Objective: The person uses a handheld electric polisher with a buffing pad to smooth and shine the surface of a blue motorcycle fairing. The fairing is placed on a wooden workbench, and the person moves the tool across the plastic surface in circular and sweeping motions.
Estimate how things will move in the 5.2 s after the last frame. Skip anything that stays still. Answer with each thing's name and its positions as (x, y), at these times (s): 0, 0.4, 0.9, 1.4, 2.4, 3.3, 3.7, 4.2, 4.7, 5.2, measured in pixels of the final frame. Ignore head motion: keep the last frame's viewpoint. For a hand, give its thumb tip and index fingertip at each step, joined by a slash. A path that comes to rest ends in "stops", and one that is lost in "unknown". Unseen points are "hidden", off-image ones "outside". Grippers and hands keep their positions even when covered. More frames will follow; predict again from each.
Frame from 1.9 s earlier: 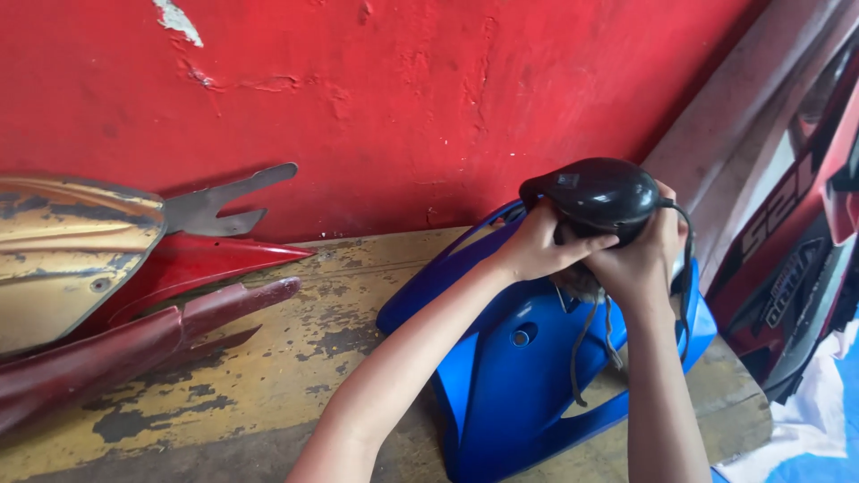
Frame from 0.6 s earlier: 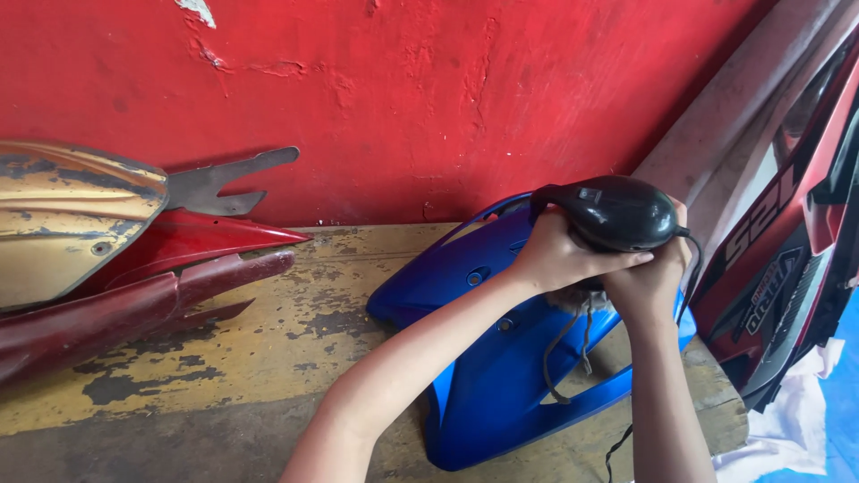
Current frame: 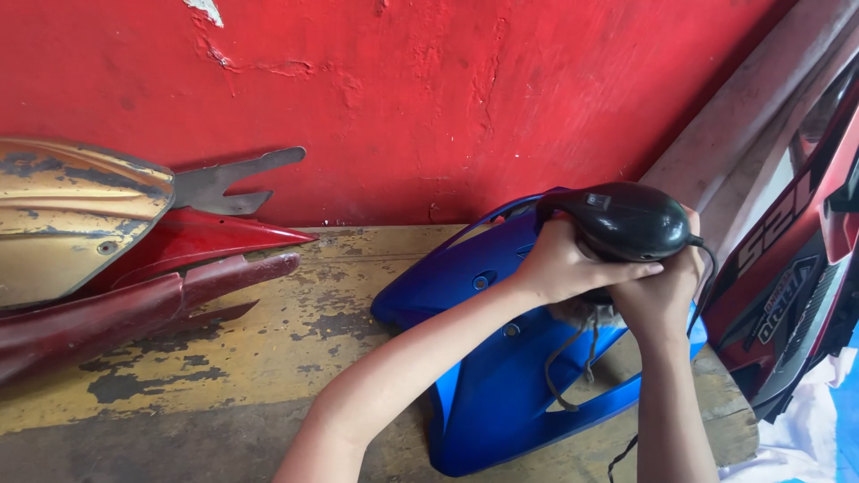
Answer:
black electric polisher with buffing pad: (615, 246) (567, 214) (589, 247) (510, 258) (472, 282) (487, 319) (488, 325) (494, 378) outside outside
left hand: (642, 275)/(637, 230) (596, 235)/(590, 199) (624, 283)/(621, 243) (538, 284)/(527, 228) (500, 303)/(481, 247) (514, 364)/(495, 283) (513, 359)/(498, 299) (520, 418)/(501, 356) outside outside
right hand: (594, 238)/(642, 208) (559, 210)/(597, 179) (582, 247)/(618, 210) (508, 264)/(535, 215) (471, 294)/(488, 239) (474, 333)/(505, 285) (473, 337)/(496, 294) (484, 388)/(517, 356) outside outside

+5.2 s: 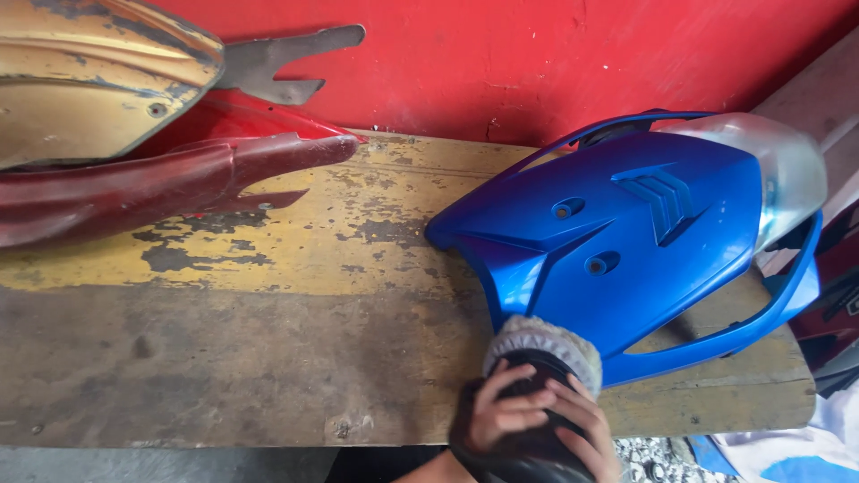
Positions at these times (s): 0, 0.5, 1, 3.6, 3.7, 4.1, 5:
black electric polisher with buffing pad: (532, 402) (524, 388) (568, 400) (612, 405) (611, 404) (556, 378) (539, 387)
left hand: (538, 438)/(536, 418) (521, 433)/(524, 417) (580, 447)/(585, 431) (632, 441)/(632, 449) (611, 440)/(616, 436) (555, 400)/(547, 379) (528, 418)/(530, 397)
right hand: (559, 441)/(562, 420) (544, 440)/(546, 419) (598, 435)/(597, 421) unknown

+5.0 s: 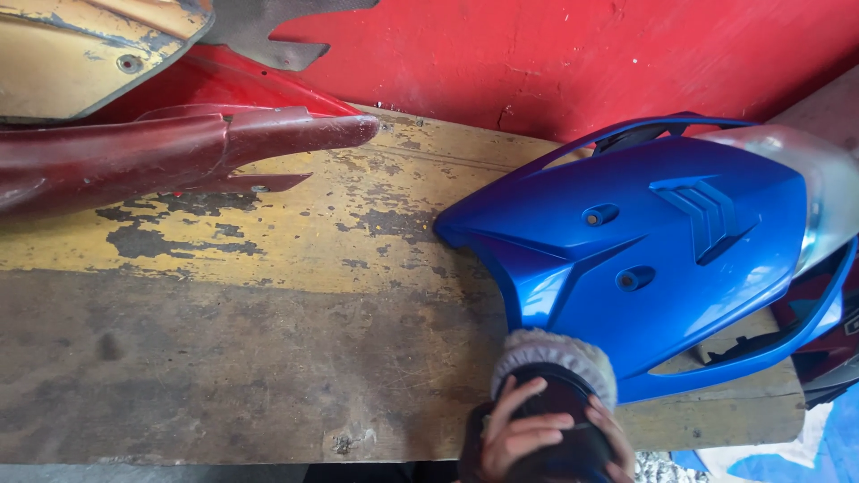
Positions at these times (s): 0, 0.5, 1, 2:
black electric polisher with buffing pad: (548, 408) (578, 421) (552, 407) (593, 417)
left hand: (553, 458)/(554, 433) (590, 471)/(594, 457) (568, 457)/(565, 438) (631, 473)/(646, 473)
right hand: (606, 458)/(595, 411) (620, 465)/(601, 413) (623, 470)/(606, 420) (648, 443)/(647, 419)

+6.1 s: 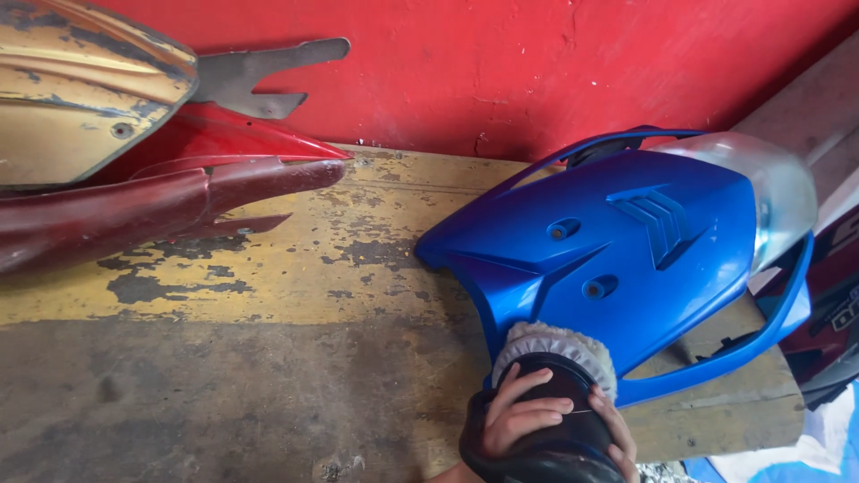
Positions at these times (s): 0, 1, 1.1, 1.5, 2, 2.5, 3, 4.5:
black electric polisher with buffing pad: (550, 405) (638, 348) (603, 309) (618, 263) (541, 218) (441, 190) (415, 167) (502, 165)
left hand: (560, 444)/(556, 420) (669, 406)/(648, 330) (637, 353)/(598, 282) (655, 299)/(641, 260) (570, 237)/(559, 202) (470, 194)/(461, 168) (435, 175)/(425, 158) (527, 155)/(511, 138)
right hand: outside/(594, 459) (641, 346)/(687, 323) (580, 306)/(651, 271) (579, 263)/(669, 228) (512, 229)/(589, 183) (440, 202)/(481, 145) (405, 183)/(435, 123) (500, 168)/(539, 126)

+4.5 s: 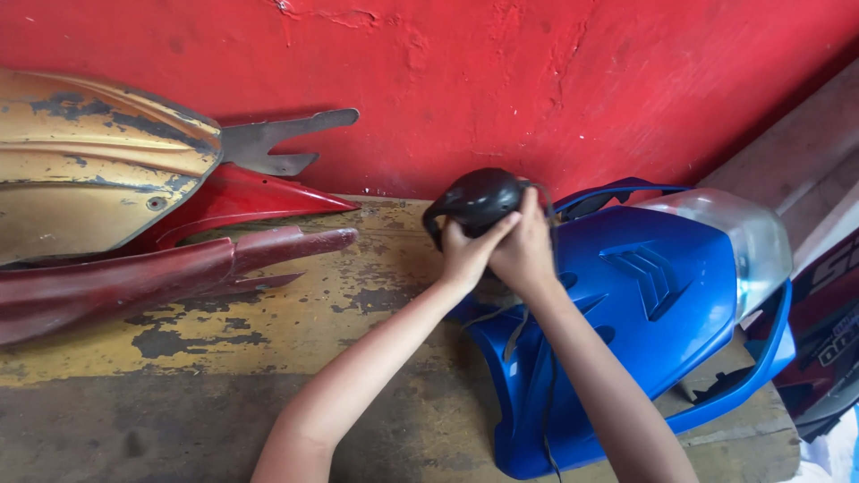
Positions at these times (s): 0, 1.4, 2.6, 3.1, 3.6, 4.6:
black electric polisher with buffing pad: (486, 225) hidden hidden hidden (801, 476) (737, 437)
blue motorcycle fairing with headlight: (620, 311) (640, 303) (612, 318) (613, 315) (664, 321) (664, 321)
left hand: (508, 217)/(492, 199) (608, 255)/(604, 239) (568, 296)/(542, 298) (565, 302)/(536, 297) outside/(718, 422) outside/(856, 461)

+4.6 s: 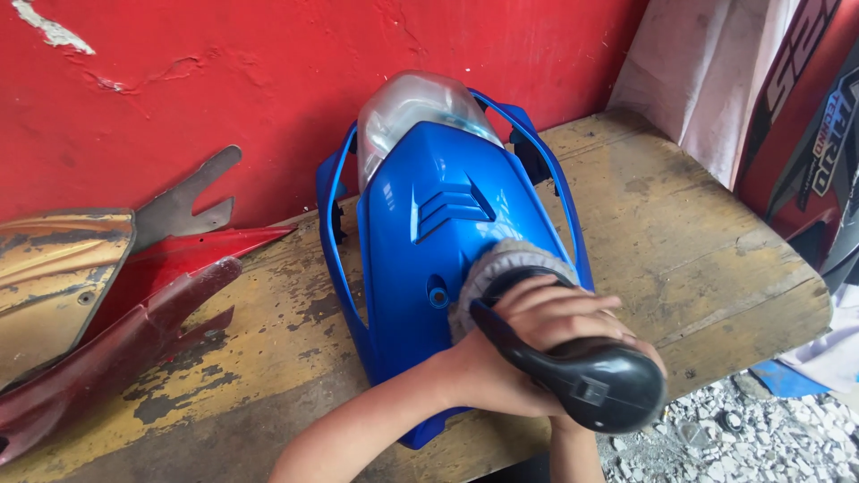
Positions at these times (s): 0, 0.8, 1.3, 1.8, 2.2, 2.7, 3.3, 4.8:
black electric polisher with buffing pad: (557, 341) (609, 377) (569, 377) (492, 388) (540, 412) (592, 420) (598, 367) (618, 364)
left hand: (591, 392)/(610, 334) (624, 441)/(646, 371) (593, 433)/(596, 365) (500, 448)/(505, 370) (538, 473)/(558, 409) outside/(634, 422) (604, 432)/(644, 368) (650, 434)/(678, 369)
right hand: (538, 357)/(578, 322) (585, 394)/(628, 373) (539, 392)/(614, 372) (503, 395)/(528, 377) (589, 407)/(606, 410) (540, 379)/(587, 358) (571, 382)/(597, 364) (632, 376)/(644, 363)

